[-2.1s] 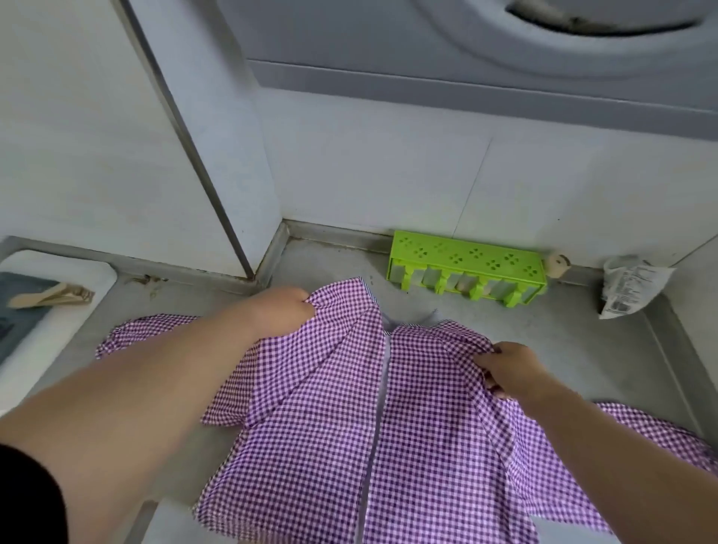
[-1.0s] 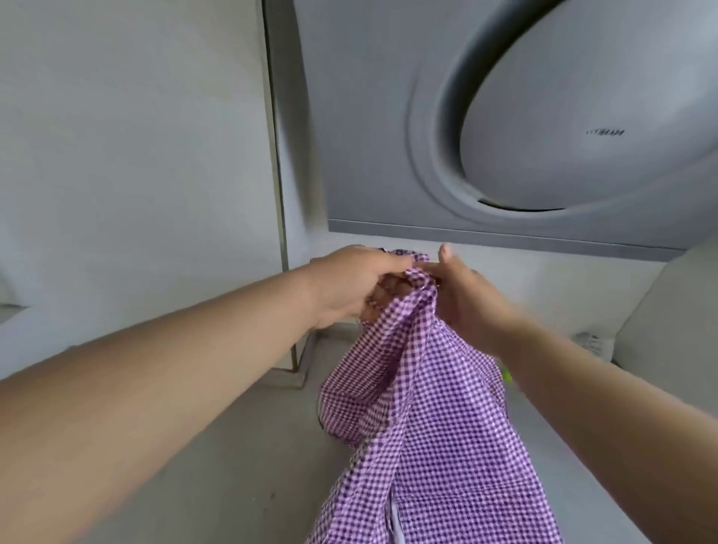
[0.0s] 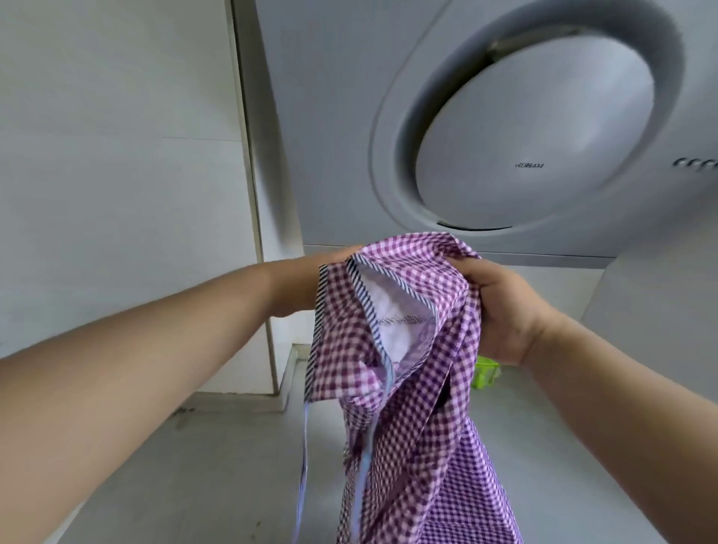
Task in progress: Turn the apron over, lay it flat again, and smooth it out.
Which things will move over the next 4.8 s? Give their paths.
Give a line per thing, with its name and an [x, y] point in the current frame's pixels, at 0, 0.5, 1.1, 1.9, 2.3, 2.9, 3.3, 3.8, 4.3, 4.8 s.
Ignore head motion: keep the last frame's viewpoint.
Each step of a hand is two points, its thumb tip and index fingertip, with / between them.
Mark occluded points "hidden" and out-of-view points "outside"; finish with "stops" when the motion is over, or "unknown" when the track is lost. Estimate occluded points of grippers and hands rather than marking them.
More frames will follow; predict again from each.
purple gingham apron with bear patch: [409, 398] [514, 456] [513, 526] outside outside outside outside [470, 492] [469, 515] [432, 515]
left hand: [345, 288]/[369, 284] [463, 325]/[453, 319] [409, 357]/[372, 369] outside outside [305, 502]/[271, 520] [385, 420]/[358, 442] [454, 387]/[433, 391] [458, 407]/[445, 408] [369, 406]/[359, 421]
right hand: [440, 268]/[406, 274] [560, 307]/[520, 308] [641, 385]/[630, 390] [555, 543]/outside outside outside outside [617, 409]/[607, 407] [480, 476]/[465, 447] [472, 449]/[493, 441]

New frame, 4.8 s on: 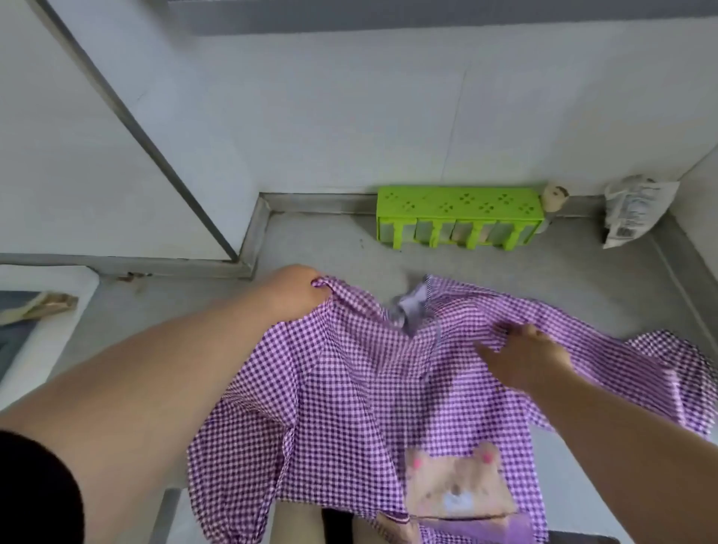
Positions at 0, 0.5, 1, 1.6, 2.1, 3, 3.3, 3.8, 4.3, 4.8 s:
purple gingham apron with bear patch: [404, 409] [402, 407] [403, 409] [401, 403] [396, 398] [376, 395] [381, 395] [377, 391] [384, 385] [394, 378]
left hand: [334, 287]/[321, 303] [310, 274]/[301, 293] [326, 272]/[325, 286] [319, 338]/[315, 329] [231, 329]/[215, 337] [211, 349]/[218, 327] [226, 389]/[232, 333] [196, 408]/[178, 407] [257, 368]/[243, 368] [316, 313]/[303, 305]
right hand: [473, 336]/[508, 322] [427, 364]/[452, 313] [391, 353]/[400, 311] [370, 359]/[390, 302] [368, 362]/[389, 298] [362, 357]/[389, 296] [364, 358]/[389, 296] [363, 354]/[391, 295] stops

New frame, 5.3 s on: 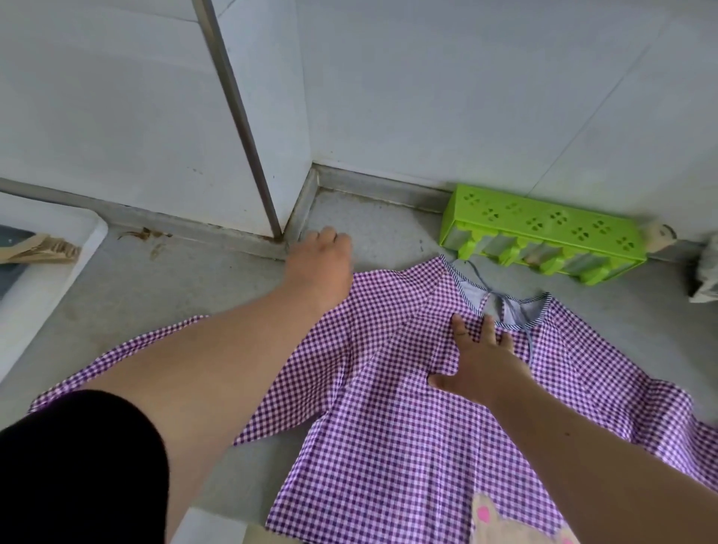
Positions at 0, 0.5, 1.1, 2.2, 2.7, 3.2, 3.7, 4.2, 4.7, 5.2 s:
purple gingham apron with bear patch: [460, 415] [443, 428] [431, 439] [452, 438] [458, 441] [462, 433] [457, 432] [469, 428] [446, 434] [444, 428]
left hand: [349, 263]/[343, 254] [338, 399]/[324, 330] [320, 427]/[328, 338] [425, 451]/[426, 353] [419, 451]/[427, 352] [409, 434]/[419, 342] [410, 437]/[418, 342] [412, 439]/[419, 342] [409, 435]/[416, 341] [375, 411]/[376, 320]
right hand: [424, 378]/[457, 310] [420, 386]/[448, 316] [428, 424]/[472, 351] [598, 458]/[603, 415] [619, 479]/[658, 420] [537, 465]/[549, 380] [501, 377]/[506, 370] [545, 245]/[552, 219] [421, 408]/[440, 330] [453, 401]/[479, 322]

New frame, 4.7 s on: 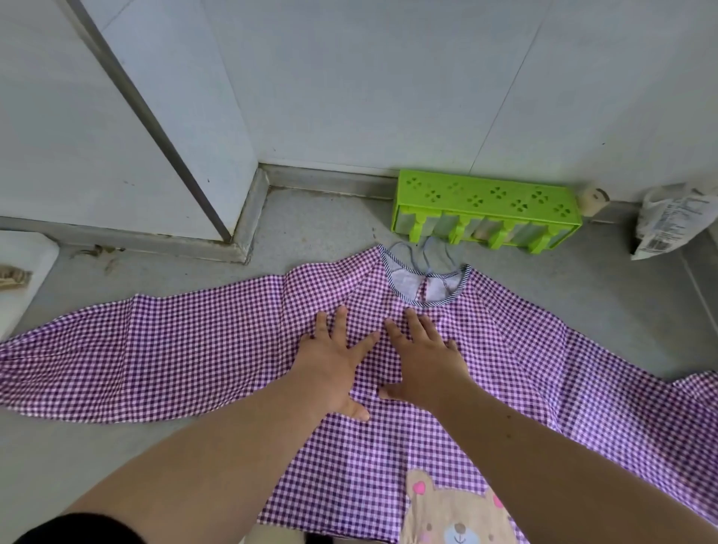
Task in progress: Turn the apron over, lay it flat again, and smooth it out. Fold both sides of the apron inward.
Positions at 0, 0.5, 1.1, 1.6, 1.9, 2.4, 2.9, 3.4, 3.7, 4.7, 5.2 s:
purple gingham apron with bear patch: [404, 409] [401, 404] [382, 407] [361, 405] [359, 402] [359, 409] [393, 404] [408, 403] [406, 402] [414, 400] [413, 400]
left hand: [369, 415]/[372, 325] [335, 396]/[332, 310] [225, 403]/[214, 339] [119, 378]/[122, 393] [117, 360]/[129, 364] [286, 328]/[268, 332] [306, 400]/[328, 345] [334, 384]/[359, 343] [331, 399]/[379, 368] [312, 398]/[389, 368] [344, 403]/[405, 371]
right hand: [378, 388]/[393, 312] [409, 378]/[429, 301] [337, 394]/[348, 308] [334, 387]/[342, 302] [335, 388]/[342, 303] [334, 387]/[345, 306] [370, 359]/[382, 333] [351, 355]/[346, 318] [385, 369]/[373, 339] [513, 370]/[495, 359] [490, 391]/[480, 364]

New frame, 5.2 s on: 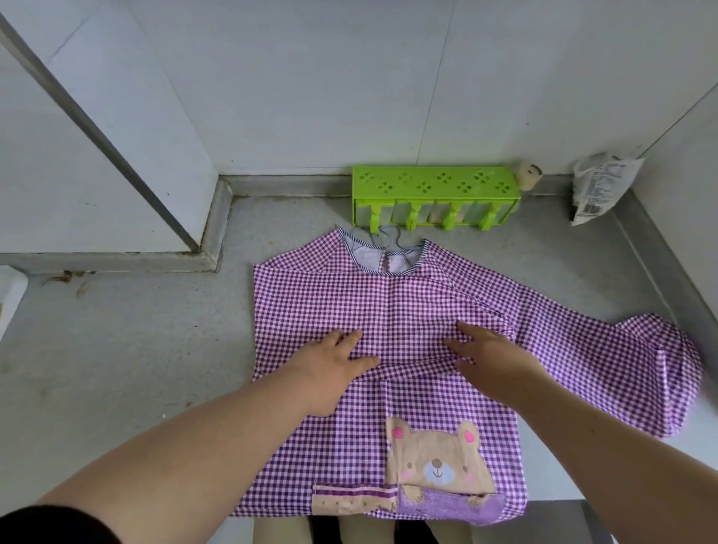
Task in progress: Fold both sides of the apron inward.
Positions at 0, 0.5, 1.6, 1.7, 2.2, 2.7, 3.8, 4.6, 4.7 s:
purple gingham apron with bear patch: [386, 376] [388, 380] [399, 381] [400, 381] [393, 389] [390, 393] [387, 384] [382, 383] [380, 380]
left hand: [322, 387]/[377, 350] [390, 395]/[404, 351] [389, 390]/[403, 349] [388, 391]/[403, 350] [371, 373]/[371, 329] [389, 317]/[368, 308] [291, 318]/[281, 314] [266, 352]/[254, 325] [279, 355]/[291, 322]
right hand: [455, 357]/[445, 335] [553, 393]/[555, 402] [606, 357]/[600, 356] [621, 335]/[620, 335] [449, 369]/[440, 364] [409, 401]/[407, 341] [402, 364]/[433, 308] [401, 390]/[444, 311] [398, 382]/[441, 307]

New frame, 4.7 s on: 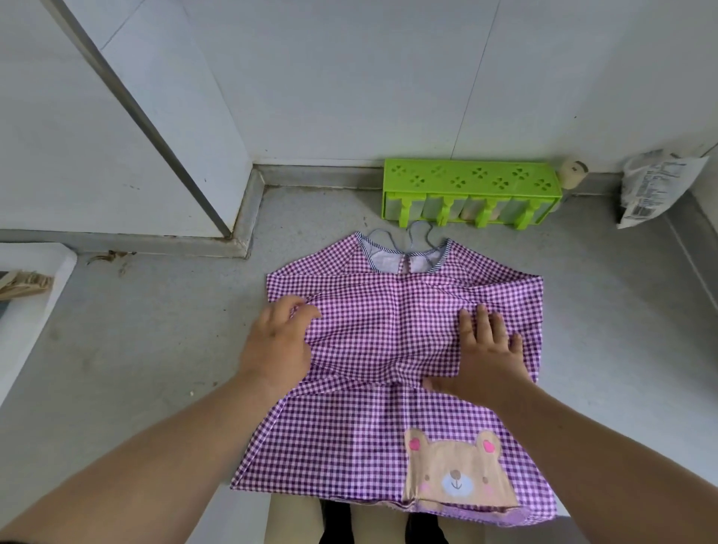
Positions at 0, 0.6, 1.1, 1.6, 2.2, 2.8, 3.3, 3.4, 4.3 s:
purple gingham apron with bear patch: [402, 376] [397, 373] [401, 357] [394, 360] [385, 372] [396, 389] [392, 394] [390, 393] [389, 404]
left hand: [302, 343]/[316, 312] [329, 366]/[320, 308] [306, 330]/[344, 303] [307, 348]/[340, 324] [266, 399]/[273, 369] [246, 493]/[219, 510] [235, 469]/[228, 480] [228, 458]/[226, 459] [257, 480]/[272, 479]
right hand: [419, 379]/[468, 305] [438, 376]/[458, 314] [437, 337]/[455, 284] [403, 381]/[416, 327] [372, 476]/[381, 397] [377, 479]/[386, 395] [374, 480]/[385, 395] [372, 477]/[387, 393] [501, 531]/[507, 526]

